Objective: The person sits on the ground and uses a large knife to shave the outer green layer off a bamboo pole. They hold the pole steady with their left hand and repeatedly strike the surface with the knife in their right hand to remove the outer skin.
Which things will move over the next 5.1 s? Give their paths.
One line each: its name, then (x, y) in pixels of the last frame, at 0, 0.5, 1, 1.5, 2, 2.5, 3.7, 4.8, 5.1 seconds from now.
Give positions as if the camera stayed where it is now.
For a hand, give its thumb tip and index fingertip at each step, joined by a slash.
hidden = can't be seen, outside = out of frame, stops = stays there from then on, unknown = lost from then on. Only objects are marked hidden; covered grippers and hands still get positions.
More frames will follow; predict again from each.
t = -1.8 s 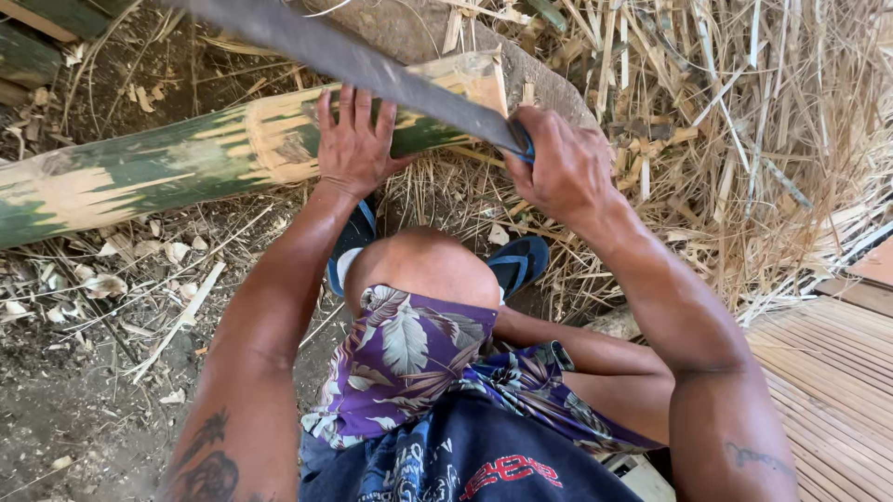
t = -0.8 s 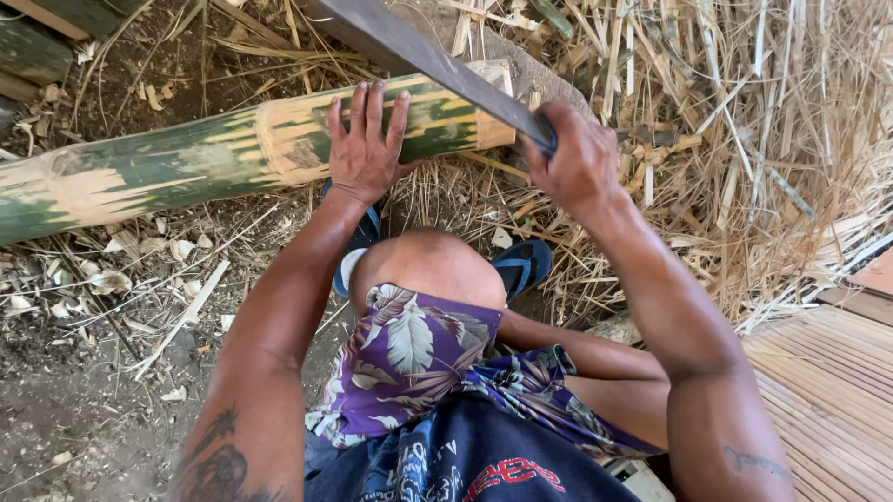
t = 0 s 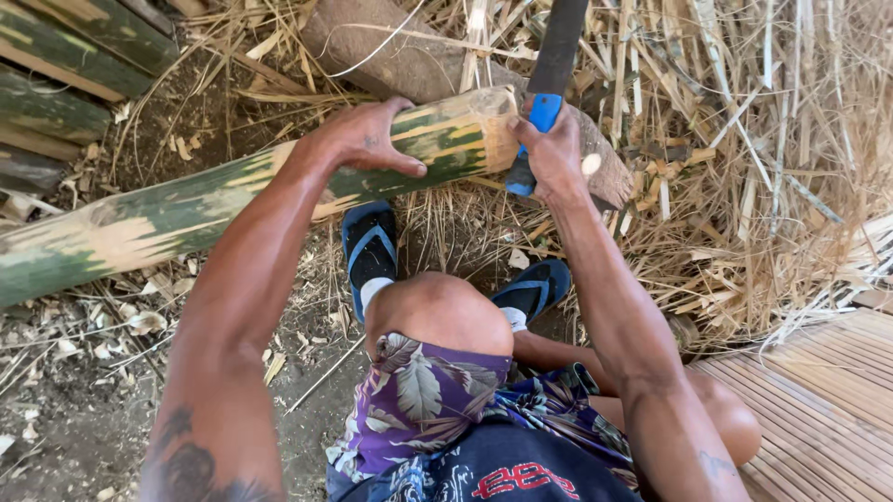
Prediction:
green bamboo pole: (244, 192) (226, 180) (215, 173) (222, 181) (222, 188) (220, 187) (226, 196) (228, 212) (226, 213)
machete with blue handle: (555, 59) (508, 87) (464, 56) (460, 55) (488, 54) (434, 64) (409, 85) (461, 72) (346, 148)
left hand: (422, 178)/(409, 109) (408, 174)/(382, 70) (397, 163)/(366, 71) (398, 157)/(363, 84) (405, 173)/(368, 84) (404, 170)/(365, 84) (407, 184)/(370, 99) (412, 194)/(373, 116) (414, 193)/(373, 119)
right hand: (511, 121)/(529, 102) (535, 146)/(549, 119) (510, 119)/(520, 103) (508, 107)/(524, 94) (521, 106)/(539, 98) (499, 125)/(516, 107) (507, 137)/(523, 130) (514, 123)/(535, 120) (487, 151)/(506, 139)

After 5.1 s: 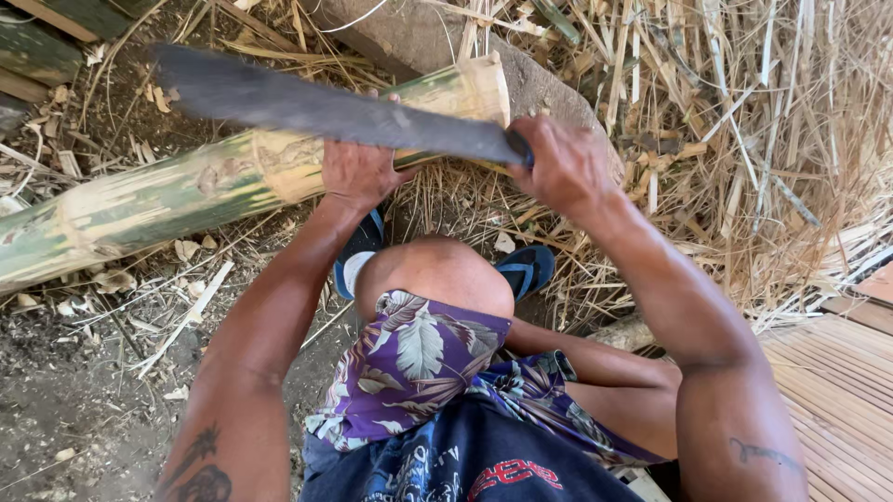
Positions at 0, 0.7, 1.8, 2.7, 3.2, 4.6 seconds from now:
green bamboo pole: (230, 180) (228, 186) (230, 180) (231, 175) (246, 143) (231, 140)
machete with blue handle: (363, 120) (460, 59) (519, 50) (554, 35) (590, 37) (490, 21)
left hand: (423, 174)/(389, 94) (418, 178)/(387, 93) (424, 173)/(393, 93) (182, 172)/(221, 150) (382, 179)/(390, 164) (399, 134)/(368, 50)
right hand: (507, 133)/(526, 123) (521, 121)/(539, 111) (535, 98)/(552, 89) (514, 90)/(537, 80) (537, 73)/(556, 71) (535, 77)/(551, 66)

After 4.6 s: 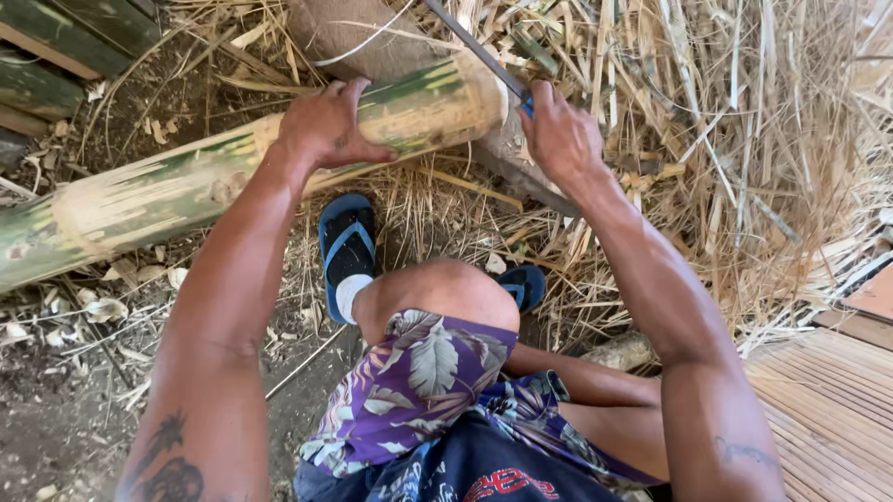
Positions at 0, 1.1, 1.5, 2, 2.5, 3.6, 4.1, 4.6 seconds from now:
green bamboo pole: (223, 170) (225, 177) (232, 179) (234, 186) (234, 190) (237, 211) (242, 213) (239, 204)
machete with blue handle: (479, 52) (418, 69) (459, 57) (425, 65) (401, 83) (325, 169) (355, 170) (383, 122)
left hand: (392, 160)/(360, 79) (394, 170)/(362, 92) (401, 172)/(357, 88) (402, 173)/(362, 91) (402, 179)/(358, 94) (408, 185)/(366, 109) (406, 176)/(367, 112) (408, 192)/(370, 124)
right hand: (523, 104)/(538, 93) (508, 138)/(523, 119) (518, 119)/(536, 112) (513, 126)/(525, 110) (502, 137)/(512, 127) (504, 160)/(515, 146) (513, 153)/(525, 144) (519, 124)/(533, 118)

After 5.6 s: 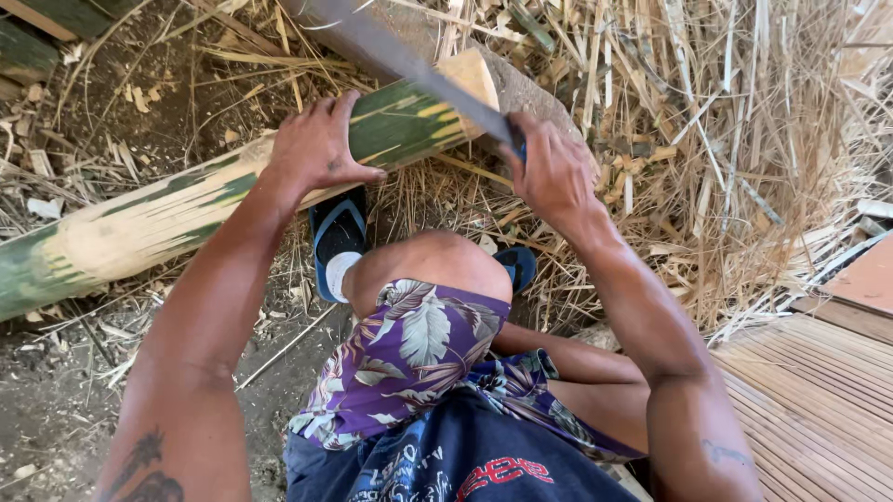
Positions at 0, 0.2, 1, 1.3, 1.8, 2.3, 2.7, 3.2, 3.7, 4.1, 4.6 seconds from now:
green bamboo pole: (220, 195) (223, 183) (225, 203) (228, 201) (228, 207) (228, 205) (230, 208) (230, 213) (227, 209) (221, 203) (216, 205)
machete with blue handle: (419, 72) (354, 202) (363, 100) (458, 59) (464, 59) (438, 52) (455, 52) (516, 57) (539, 51) (349, 135) (334, 134)
right hand: (507, 145)/(519, 112) (493, 157)/(498, 136) (496, 153)/(505, 132) (520, 122)/(539, 114) (513, 131)/(535, 108) (505, 107)/(524, 99) (518, 109)/(537, 95) (559, 113)/(575, 99) (525, 96)/(527, 76) (504, 161)/(509, 138) (489, 156)/(491, 136)

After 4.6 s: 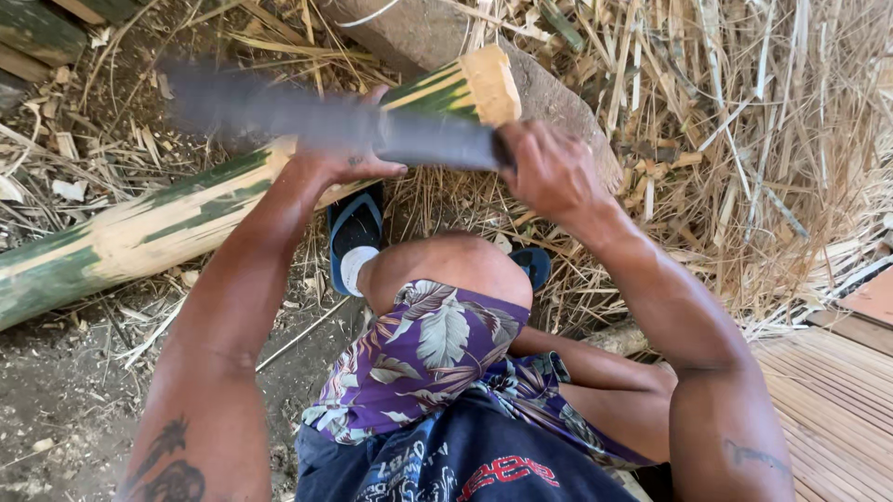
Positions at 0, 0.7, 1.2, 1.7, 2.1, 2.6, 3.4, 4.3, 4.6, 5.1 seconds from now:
green bamboo pole: (234, 192) (243, 201) (246, 203) (246, 199) (249, 197) (253, 192) (256, 201) (235, 193) (224, 206) (233, 205)
machete with blue handle: (356, 127) (476, 53) (524, 45) (494, 55) (358, 196) (375, 193) (575, 67) (441, 71) (335, 164) (336, 159)
left hand: (402, 178)/(380, 86) (408, 181)/(380, 95) (410, 186)/(378, 96) (409, 187)/(382, 100) (409, 170)/(380, 100) (411, 172)/(384, 97) (410, 195)/(390, 100) (394, 170)/(373, 78) (394, 166)/(372, 76) (400, 156)/(373, 74)
right hand: (510, 157)/(514, 137) (538, 114)/(560, 110) (562, 105)/(575, 96) (540, 124)/(557, 109) (510, 157)/(516, 146) (514, 142)/(519, 130) (571, 121)/(579, 114) (525, 125)/(534, 118) (489, 144)/(498, 135) (486, 139)/(501, 128)

